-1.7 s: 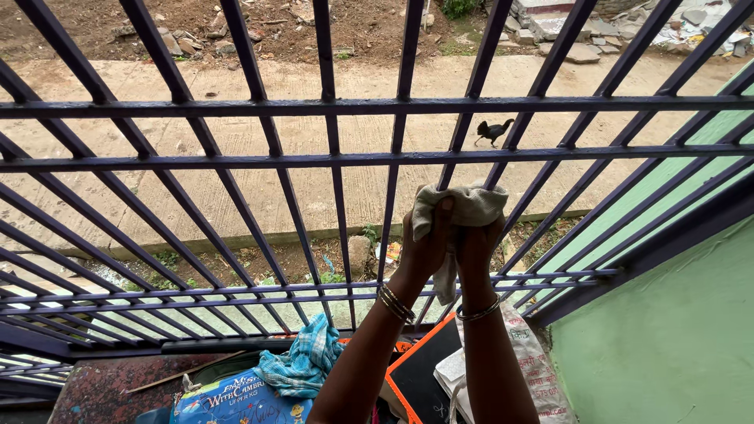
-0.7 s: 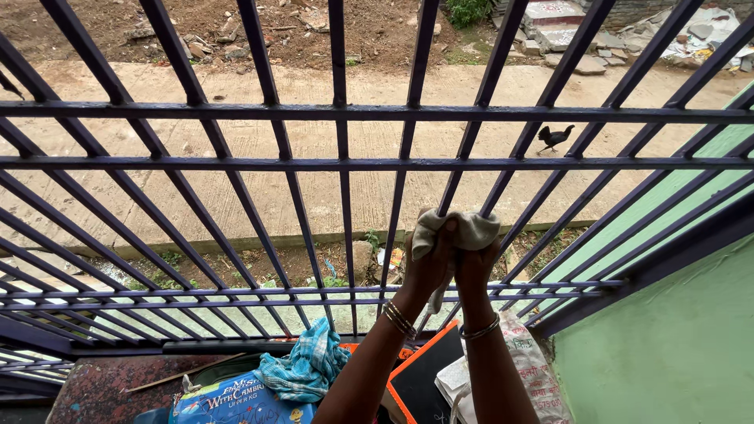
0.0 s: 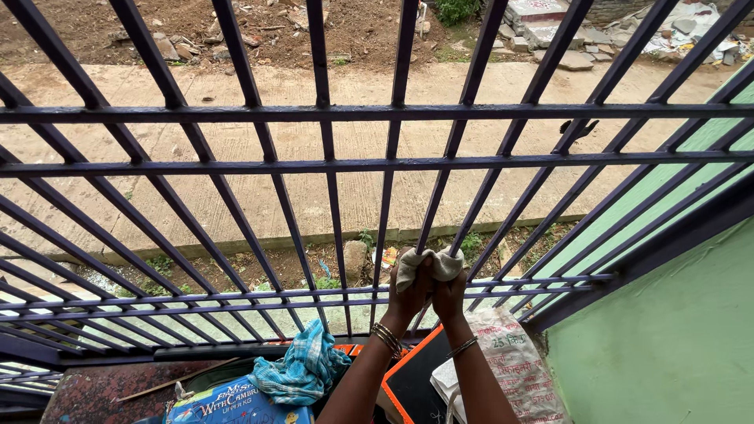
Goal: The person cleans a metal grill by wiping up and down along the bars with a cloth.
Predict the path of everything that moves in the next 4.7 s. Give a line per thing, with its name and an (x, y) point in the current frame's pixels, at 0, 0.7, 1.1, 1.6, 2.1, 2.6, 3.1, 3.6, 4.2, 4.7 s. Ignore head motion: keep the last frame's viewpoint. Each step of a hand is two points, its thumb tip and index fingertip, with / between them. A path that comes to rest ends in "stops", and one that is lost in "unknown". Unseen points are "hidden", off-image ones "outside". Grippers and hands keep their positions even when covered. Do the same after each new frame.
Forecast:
grey cleaning cloth: (431, 266) (454, 214) (433, 256) (453, 211) (436, 240) (430, 263) (453, 209) (434, 256) (447, 226) (441, 234)
left hand: (430, 260)/(430, 261) (451, 209)/(452, 201) (433, 253)/(435, 248) (444, 209)/(450, 205) (431, 236)/(436, 231) (425, 259)/(428, 257) (445, 204)/(451, 198) (428, 253)/(432, 248) (441, 220)/(443, 215) (437, 227)/(442, 226)
right hand: (436, 266)/(433, 260) (461, 209)/(460, 205) (441, 257)/(439, 251) (466, 206)/(471, 195) (449, 238)/(447, 232) (433, 261)/(432, 258) (463, 203)/(465, 197) (443, 254)/(444, 249) (455, 224)/(456, 214) (454, 233)/(449, 232)

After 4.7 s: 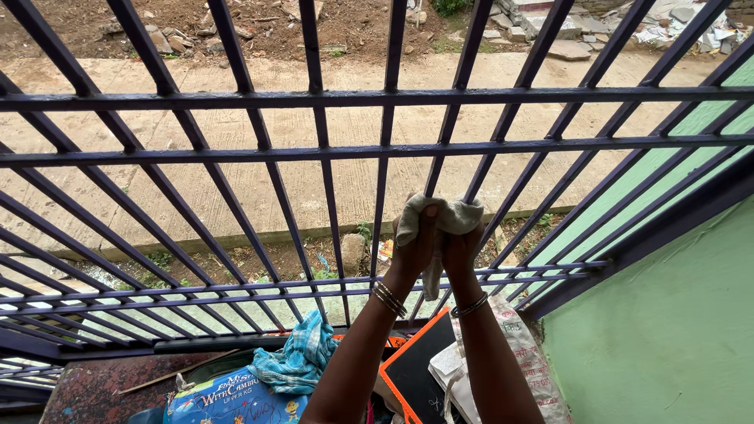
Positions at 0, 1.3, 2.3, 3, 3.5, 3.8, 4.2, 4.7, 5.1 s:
grey cleaning cloth: (439, 217) (438, 224) (449, 195) (434, 235) (429, 250) (449, 202) (448, 212) (439, 229) (435, 223)
left hand: (434, 209)/(440, 209) (430, 219)/(434, 216) (418, 189)/(430, 177) (405, 229)/(424, 234) (405, 236)/(421, 240) (415, 191)/(435, 203) (419, 204)/(429, 219) (412, 220)/(425, 228) (407, 208)/(422, 217)
right hand: (452, 216)/(447, 215) (445, 222)/(445, 218) (470, 186)/(470, 179) (444, 233)/(441, 228) (444, 246)/(439, 240) (460, 205)/(455, 195) (458, 205)/(457, 204) (448, 223)/(448, 222) (441, 220)/(442, 217)

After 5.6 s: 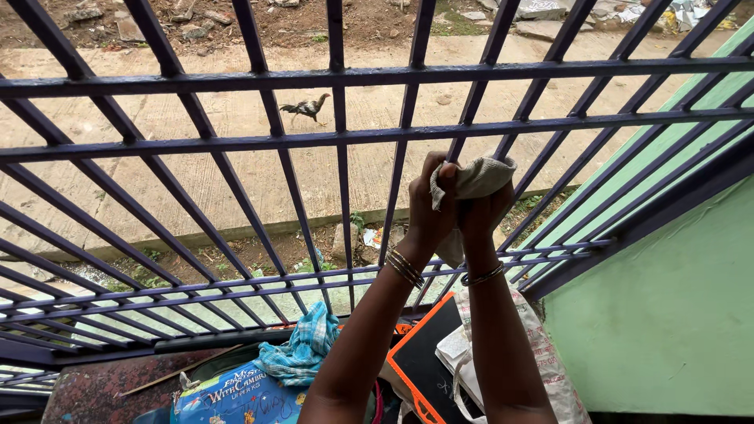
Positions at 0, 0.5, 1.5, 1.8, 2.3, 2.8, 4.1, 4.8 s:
grey cleaning cloth: (474, 180) (466, 198) (473, 180) (452, 220) (439, 249) (398, 229) (385, 168) (386, 196)
left hand: (453, 164)/(455, 164) (447, 187)/(447, 188) (448, 173)/(452, 174) (431, 215)/(435, 216) (414, 234)/(411, 228) (346, 235)/(341, 225) (358, 155)/(371, 147) (348, 192)/(369, 196)
right hand: (485, 170)/(481, 171) (474, 190)/(468, 194) (487, 166)/(484, 169) (455, 214)/(457, 209) (467, 233)/(465, 231) (430, 238)/(432, 217) (418, 154)/(402, 143) (423, 186)/(401, 183)

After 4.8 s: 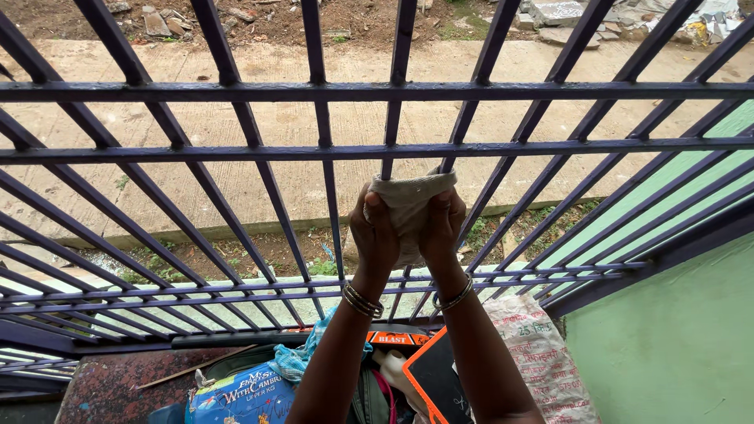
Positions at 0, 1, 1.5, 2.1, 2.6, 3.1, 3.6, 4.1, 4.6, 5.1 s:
grey cleaning cloth: (409, 203) (393, 255) (412, 181) (395, 248) (405, 194) (403, 216) (397, 246) (408, 182) (400, 226) (395, 249)
left hand: (370, 197)/(391, 201) (367, 252)/(381, 248) (380, 175)/(387, 165) (372, 255)/(375, 244) (374, 187)/(387, 182) (374, 213)/(388, 214) (374, 247)/(383, 243) (375, 179)/(390, 178) (373, 228)/(387, 226) (372, 252)/(379, 247)
right hand: (448, 193)/(424, 189) (392, 263)/(401, 254) (437, 179)/(427, 161) (402, 247)/(397, 245) (423, 196)/(418, 182) (424, 218)/(412, 212) (405, 250)/(400, 244) (424, 183)/(421, 171) (419, 225)/(410, 219) (396, 253)/(398, 248)

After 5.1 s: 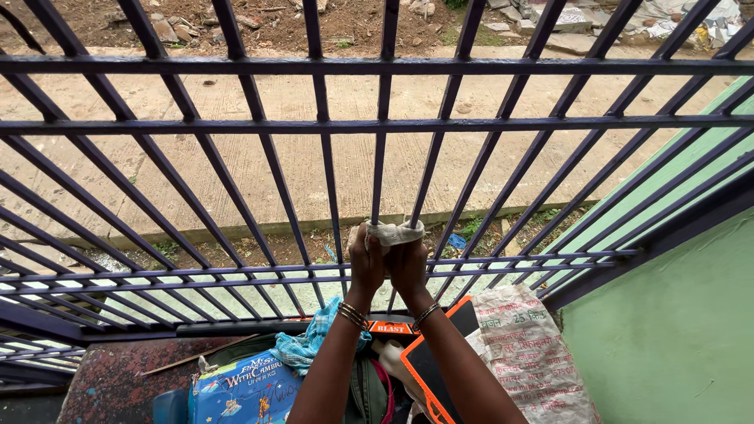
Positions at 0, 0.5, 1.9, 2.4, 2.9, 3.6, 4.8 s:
grey cleaning cloth: (395, 233) (396, 254) (391, 265) (427, 279) (483, 269) (462, 268) (493, 224)
left hand: (373, 235)/(379, 231) (377, 243)/(382, 237) (390, 274)/(387, 259) (439, 282)/(428, 273) (471, 274)/(471, 262) (451, 273)/(438, 260) (469, 221)/(461, 204)
right hand: (395, 237)/(397, 233) (407, 267)/(408, 260) (406, 270)/(410, 262) (444, 284)/(447, 274) (502, 278)/(508, 263) (484, 266)/(489, 262) (474, 219)/(508, 204)

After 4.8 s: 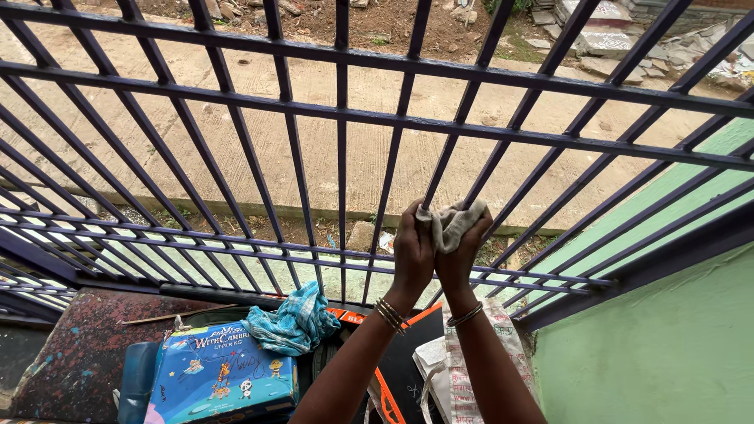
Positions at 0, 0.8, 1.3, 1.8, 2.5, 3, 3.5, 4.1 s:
grey cleaning cloth: (451, 224) (451, 205) (458, 198) (469, 170) (444, 225) (460, 184) (459, 184) (439, 216)
left hand: (426, 217)/(424, 200) (426, 195)/(426, 196) (432, 190)/(429, 204) (438, 161)/(438, 168) (422, 212)/(424, 215) (429, 191)/(432, 164) (425, 165)/(433, 167) (423, 218)/(408, 208)
right hand: (434, 216)/(469, 206) (458, 200)/(456, 193) (472, 191)/(463, 188) (477, 165)/(473, 166) (442, 219)/(442, 217) (476, 168)/(474, 164) (467, 182)/(461, 172) (448, 209)/(441, 205)

